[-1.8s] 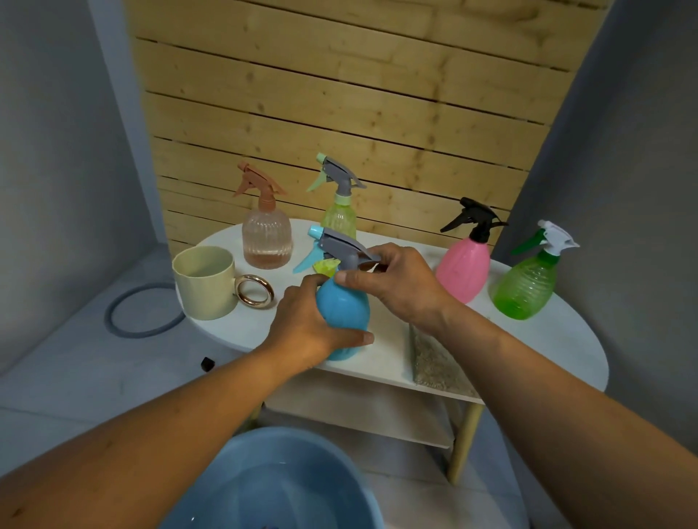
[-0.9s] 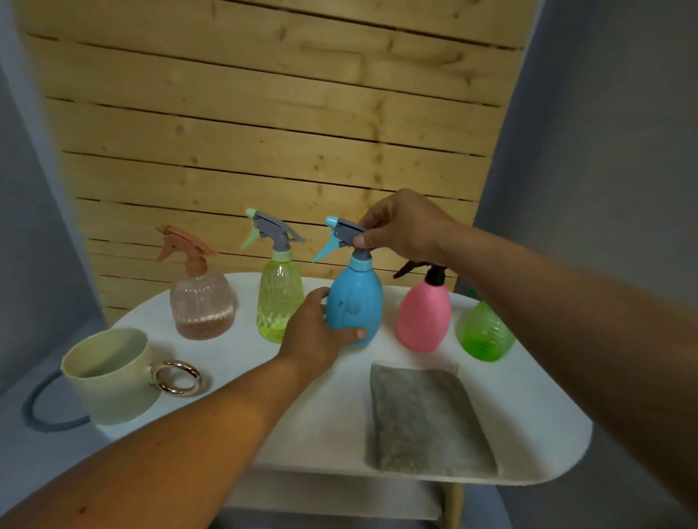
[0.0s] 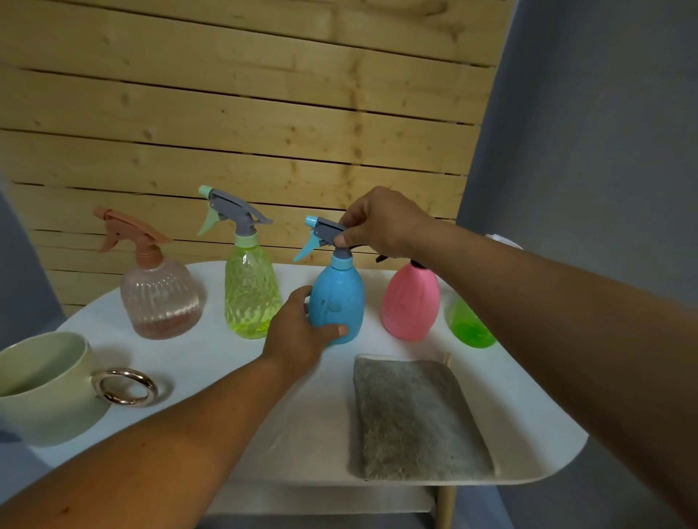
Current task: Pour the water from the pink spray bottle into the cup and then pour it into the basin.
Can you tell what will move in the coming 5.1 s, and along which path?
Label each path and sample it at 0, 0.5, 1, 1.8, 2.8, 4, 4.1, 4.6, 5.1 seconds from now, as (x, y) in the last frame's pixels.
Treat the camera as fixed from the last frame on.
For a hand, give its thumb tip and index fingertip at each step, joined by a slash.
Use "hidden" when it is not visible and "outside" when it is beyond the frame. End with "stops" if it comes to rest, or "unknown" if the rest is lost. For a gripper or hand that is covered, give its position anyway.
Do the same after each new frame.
pink spray bottle body: (411, 303) (411, 303) (437, 280) outside outside outside outside outside outside
black trigger spray head: (409, 261) (413, 239) (442, 180) hidden outside outside (286, 527) (323, 449) (325, 440)
left hand: (354, 330)/(319, 288) (355, 323)/(307, 275) (365, 327)/(314, 267) outside/(40, 486) outside outside outside outside outside
right hand: (334, 241)/(338, 234) (410, 254)/(404, 232) (432, 195)/(418, 182) outside/(10, 414) outside (265, 485)/(283, 449) (277, 467)/(291, 461) (328, 416)/(324, 437) (333, 402)/(366, 412)

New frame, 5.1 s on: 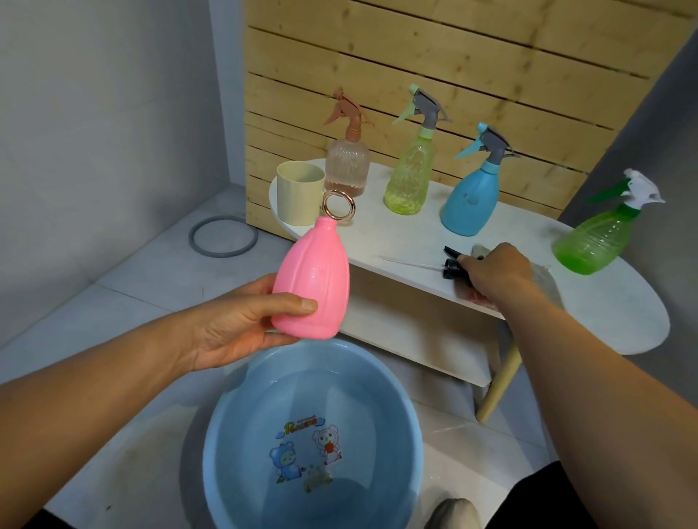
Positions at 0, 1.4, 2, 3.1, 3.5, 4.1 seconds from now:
pink spray bottle body: (313, 281) (297, 311) (289, 381) (278, 385) (268, 345) (290, 331)
cream cup with metal ring handle: (300, 193) (316, 212) (326, 369) (323, 419) (319, 387) (354, 268)
left hand: (314, 318)/(319, 286) (302, 362)/(302, 274) (297, 427)/(288, 341) (285, 422)/(280, 352) (277, 383)/(266, 307) (298, 374)/(302, 290)
right hand: (462, 254)/(481, 270) (359, 215)/(366, 241) (351, 356)/(360, 385) (344, 418)/(347, 437) (344, 388)/(360, 392) (399, 255)/(437, 276)

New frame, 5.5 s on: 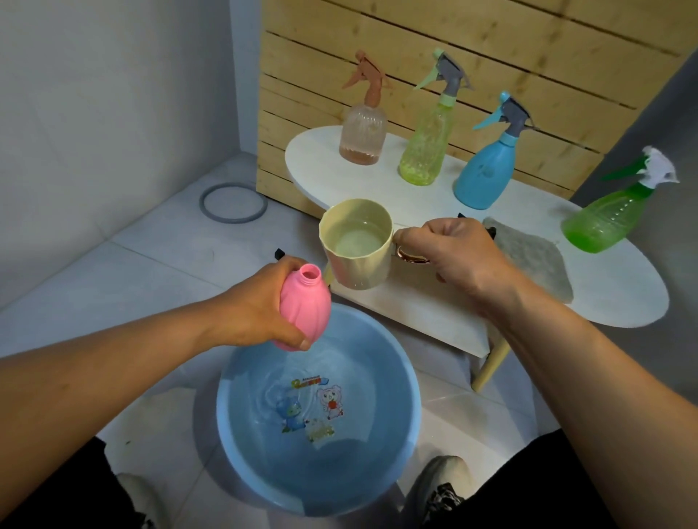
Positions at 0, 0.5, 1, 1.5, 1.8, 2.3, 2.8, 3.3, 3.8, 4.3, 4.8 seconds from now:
cream cup with metal ring handle: (358, 242) (354, 251) (352, 254) (350, 254) stops
left hand: (312, 345)/(314, 269) (314, 351)/(318, 272) (315, 353)/(319, 274) (314, 354)/(317, 275) (314, 354)/(317, 274) (314, 355)/(318, 276) stops
right hand: (393, 230)/(427, 249) (391, 240)/(418, 257) (389, 241)/(419, 264) (388, 241)/(422, 266) (388, 241)/(417, 266) (389, 242)/(416, 268) (388, 243)/(413, 267) (388, 243)/(416, 267) (386, 242)/(412, 268) stops

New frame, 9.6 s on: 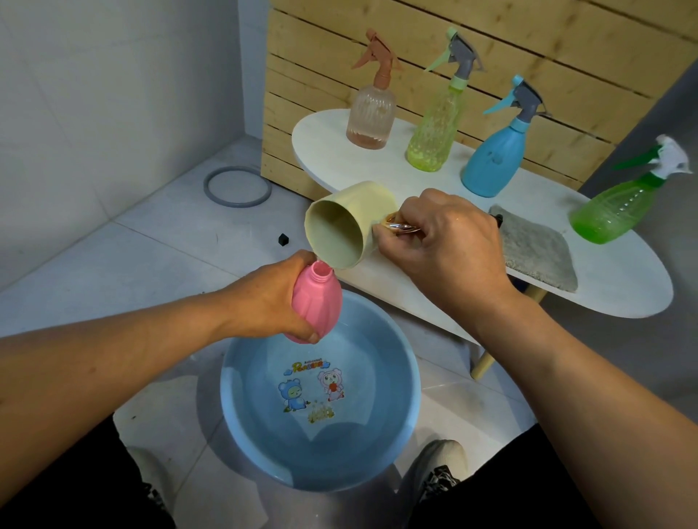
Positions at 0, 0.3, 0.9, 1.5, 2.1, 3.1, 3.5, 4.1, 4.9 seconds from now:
pink spray bottle body: (316, 298) (316, 298) (316, 297) (317, 292) (309, 304) (299, 320) (299, 310) (317, 292) (322, 265)
cream cup with metal ring handle: (347, 225) (347, 224) (343, 221) (336, 211) (348, 247) (337, 356) (333, 346) (373, 239) (374, 196)
left hand: (321, 342)/(327, 266) (321, 343)/(327, 266) (323, 341)/(330, 261) (327, 333)/(329, 255) (319, 341)/(314, 275) (307, 352)/(300, 296) (311, 341)/(300, 285) (332, 330)/(322, 254) (338, 307)/(325, 235)
right hand: (381, 222)/(410, 241) (380, 223)/(409, 240) (374, 224)/(403, 240) (373, 221)/(400, 236) (379, 237)/(389, 268) (356, 375)/(354, 367) (347, 348)/(359, 361) (404, 238)/(419, 255) (415, 188)/(445, 218)

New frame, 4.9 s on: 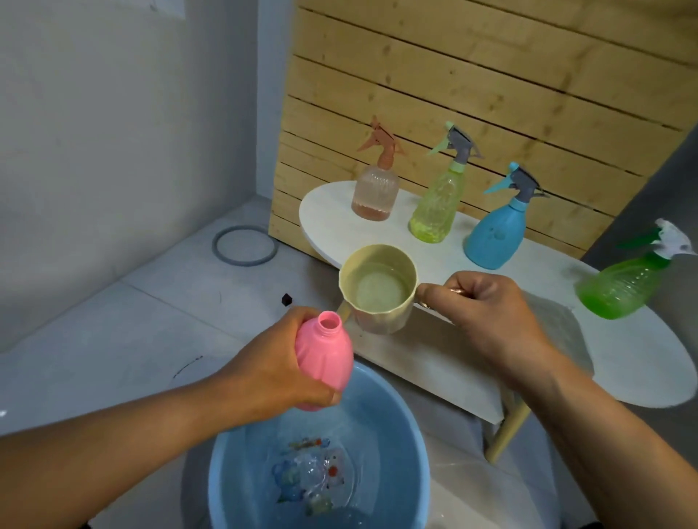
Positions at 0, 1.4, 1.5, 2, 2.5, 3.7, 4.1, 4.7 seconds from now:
pink spray bottle body: (324, 356) (320, 362) (321, 363) (321, 365) (321, 365) (322, 371) stops
cream cup with metal ring handle: (378, 288) (360, 300) (360, 300) (359, 301) stops
left hand: (340, 403)/(329, 323) (336, 413)/(325, 324) (336, 412)/(326, 324) (337, 415)/(327, 326) (337, 417)/(327, 328) (338, 422)/(329, 331) stops
right hand: (419, 282)/(451, 312) (403, 295)/(436, 322) (404, 295)/(436, 323) (404, 298)/(440, 328) stops

